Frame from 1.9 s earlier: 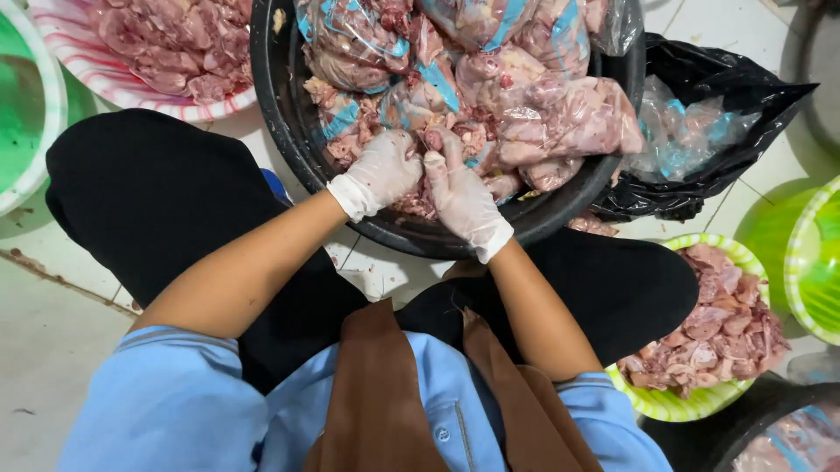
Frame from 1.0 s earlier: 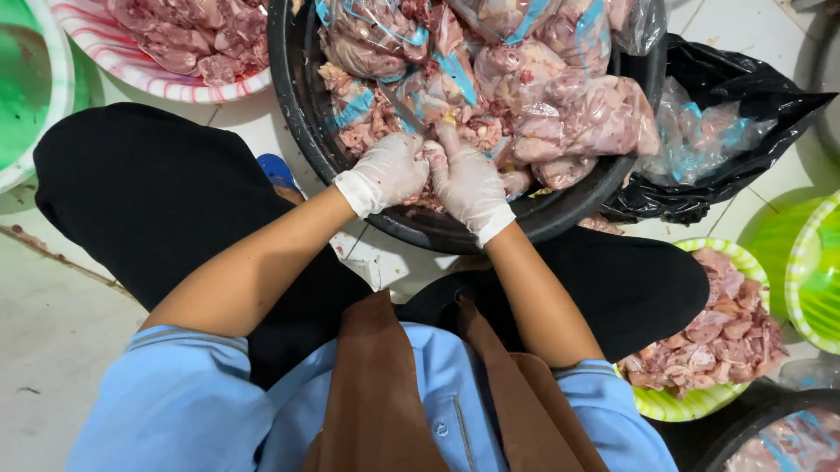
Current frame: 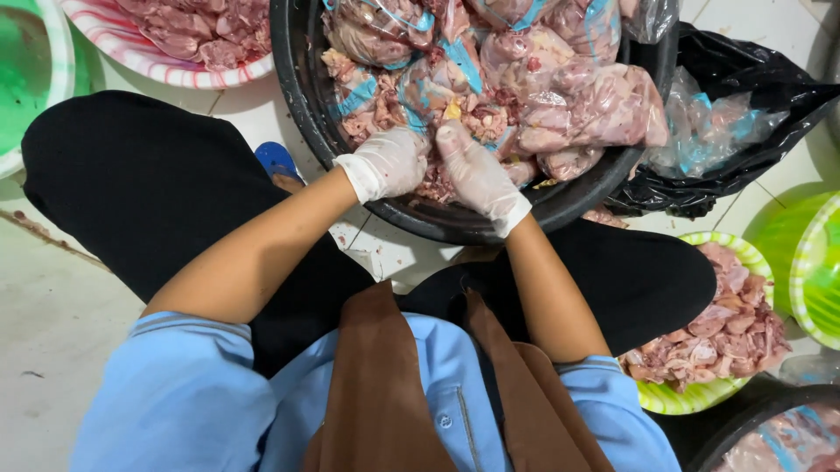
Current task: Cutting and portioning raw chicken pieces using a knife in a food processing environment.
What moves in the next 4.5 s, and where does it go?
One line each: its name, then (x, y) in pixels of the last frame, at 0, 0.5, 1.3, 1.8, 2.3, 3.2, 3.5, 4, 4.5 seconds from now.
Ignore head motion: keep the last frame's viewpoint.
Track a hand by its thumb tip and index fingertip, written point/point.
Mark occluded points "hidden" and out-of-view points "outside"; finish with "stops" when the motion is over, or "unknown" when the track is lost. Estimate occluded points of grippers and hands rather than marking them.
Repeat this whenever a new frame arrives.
steel kitchen knife: (482, 102) (473, 101) hidden hidden (526, 106) (567, 74) (557, 108) (549, 107) hidden
raw chicken piece: (433, 164) (408, 171) (426, 175) (396, 148) hidden hidden hidden hidden hidden
raw chicken piece: hidden hidden hidden hidden hidden (510, 53) (494, 105) (440, 164) (434, 144)
left hand: (421, 161)/(417, 164) (403, 170)/(424, 138) (407, 169)/(403, 171) (387, 158)/(412, 159) outside (513, 28)/(499, 56) (487, 96)/(507, 81) (471, 133)/(475, 131) (446, 141)/(446, 144)
right hand: (441, 133)/(444, 123) (498, 101)/(489, 111) (425, 151)/(427, 145) (489, 106)/(507, 101) (534, 114)/(531, 139) (569, 92)/(553, 83) (513, 119)/(520, 108) (531, 113)/(532, 110) (463, 120)/(470, 104)

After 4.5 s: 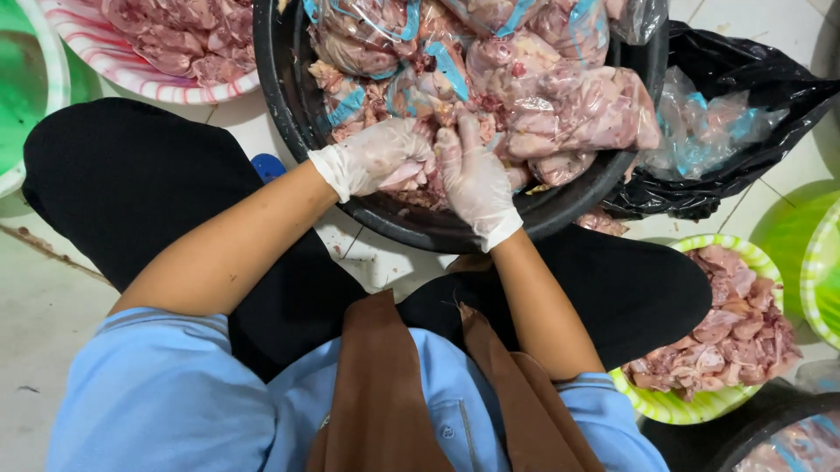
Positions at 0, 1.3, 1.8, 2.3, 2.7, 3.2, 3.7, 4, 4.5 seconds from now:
steel kitchen knife: hidden hidden hidden (488, 130) (428, 123) (455, 106) (473, 118) (476, 114) (494, 125)
raw chicken piece: (417, 160) (429, 164) (442, 158) (427, 135) (432, 154) (441, 134) (444, 128) (447, 120) (449, 133)
left hand: (430, 157)/(429, 160) (449, 144)/(445, 167) (445, 149)/(450, 133) (432, 120)/(430, 139) (426, 127)/(422, 139) (445, 131)/(446, 123) (450, 125)/(454, 114) (450, 115)/(455, 113) (449, 114)/(444, 135)
right hand: (444, 136)/(453, 119) (448, 149)/(457, 125) (455, 126)/(457, 120) (493, 128)/(479, 126) (432, 144)/(438, 128) (455, 122)/(466, 107) (460, 144)/(466, 125) (471, 126)/(469, 113) (464, 142)/(468, 125)

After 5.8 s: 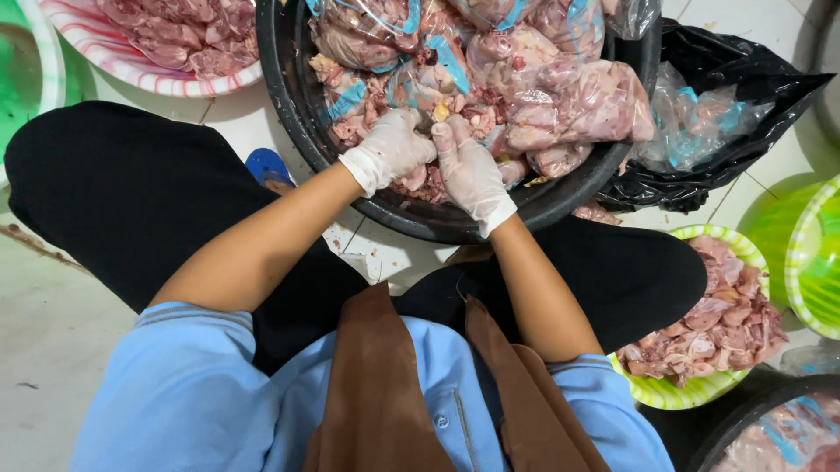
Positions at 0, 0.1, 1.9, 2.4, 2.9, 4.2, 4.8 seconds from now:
steel kitchen knife: hidden hidden (544, 101) (597, 122) (596, 122) (522, 120) (530, 119)
raw chicken piece: hidden hidden hidden hidden (431, 136) (479, 127) (458, 141)
right hand: (440, 129)/(445, 119) (436, 123)/(439, 117) (513, 103)/(517, 108) (572, 110)/(571, 133) (574, 119)/(572, 114) (480, 134)/(504, 143) (455, 154)/(476, 110)

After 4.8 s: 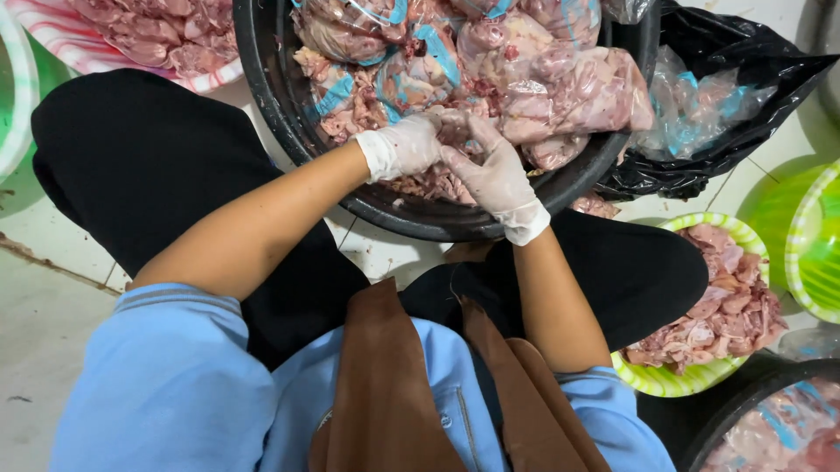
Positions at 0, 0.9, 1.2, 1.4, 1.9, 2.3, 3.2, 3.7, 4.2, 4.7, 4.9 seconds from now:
steel kitchen knife: (522, 110) (535, 110) (513, 114) (499, 116) (465, 122) (439, 127) (553, 139) hidden hidden hidden hidden
raw chicken piece: (449, 134) (471, 136) (451, 134) (450, 136) (441, 131) (433, 146) (412, 90) (361, 135) hidden hidden hidden
raw chicken piece: hidden hidden hidden hidden hidden hidden (470, 187) (470, 187) (470, 187) (490, 171) (471, 179)
left hand: (460, 157)/(464, 133) (468, 142)/(445, 151) (448, 127)/(450, 130) (446, 134)/(445, 132) (442, 134)/(440, 138) (451, 142)/(447, 131) (390, 115)/(427, 98) (366, 122)/(374, 108) (335, 73)/(339, 67) (487, 187)/(481, 157) (454, 188)/(455, 167)
right hand: (445, 148)/(465, 101) (497, 121)/(513, 128) (474, 141)/(501, 110) (456, 139)/(478, 106) (495, 125)/(476, 123) (451, 144)/(453, 126) (588, 120)/(517, 165) (481, 129)/(505, 107) (546, 137)/(554, 118) (591, 128)/(594, 122) (601, 130)/(602, 115)

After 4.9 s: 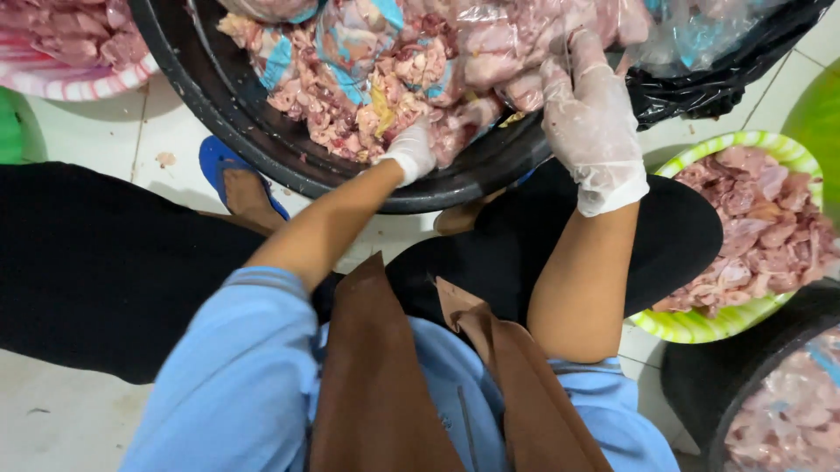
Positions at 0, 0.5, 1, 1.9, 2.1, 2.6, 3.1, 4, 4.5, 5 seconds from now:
steel kitchen knife: hidden hidden (408, 67) (427, 40) (414, 40) (406, 72) (429, 66) (364, 93) (368, 47) (388, 41)
raw chicken piece: (449, 134) (375, 108) (307, 105) (300, 82) (304, 88) (312, 102) (318, 96) (249, 106) (278, 90) (293, 79)
left hand: (435, 145)/(433, 122) (374, 99)/(362, 98) (341, 109)/(330, 50) (307, 54)/(322, 42) (302, 36)/(321, 31) (339, 101)/(335, 57) (321, 74)/(327, 49) (315, 123)/(310, 81) (323, 106)/(307, 86) (317, 89)/(304, 74)
right hand: (556, 59)/(557, 37) (418, 94)/(420, 53) (357, 98)/(371, 73) (375, 50)/(367, 39) (376, 63)/(380, 50) (361, 97)/(379, 74) (389, 89)/(386, 80) (393, 80)/(361, 166) (371, 82)/(391, 49) (384, 35)/(408, 16)

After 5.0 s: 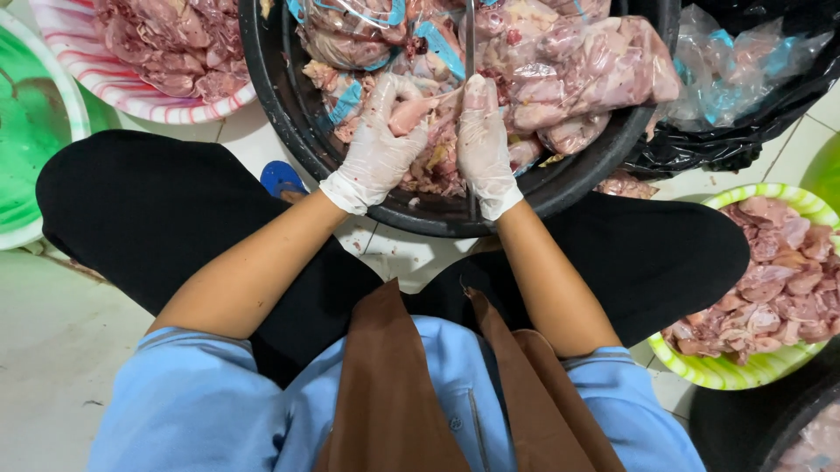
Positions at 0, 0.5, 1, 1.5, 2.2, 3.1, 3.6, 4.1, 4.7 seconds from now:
steel kitchen knife: (470, 92) (445, 128) (462, 116) (420, 135) (479, 120) (450, 159) (365, 179) (360, 165) (327, 157)
raw chicken piece: (413, 114) (411, 132) (405, 140) (392, 141) (389, 125) (327, 130) (299, 158) (295, 157) (303, 162)
left hand: (419, 124)/(415, 111) (416, 150)/(411, 115) (424, 150)/(420, 144) (399, 154)/(396, 135) (404, 140)/(411, 131) (353, 152)/(333, 107) (264, 138)/(311, 156) (295, 167)/(273, 138) (323, 166)/(291, 162)
right hand: (474, 86)/(485, 74) (460, 103)/(435, 166) (470, 77)/(457, 122) (435, 113)/(419, 184) (507, 81)/(460, 133) (437, 154)/(430, 155) (367, 188)/(363, 178) (376, 181)/(378, 177) (339, 178)/(346, 161)

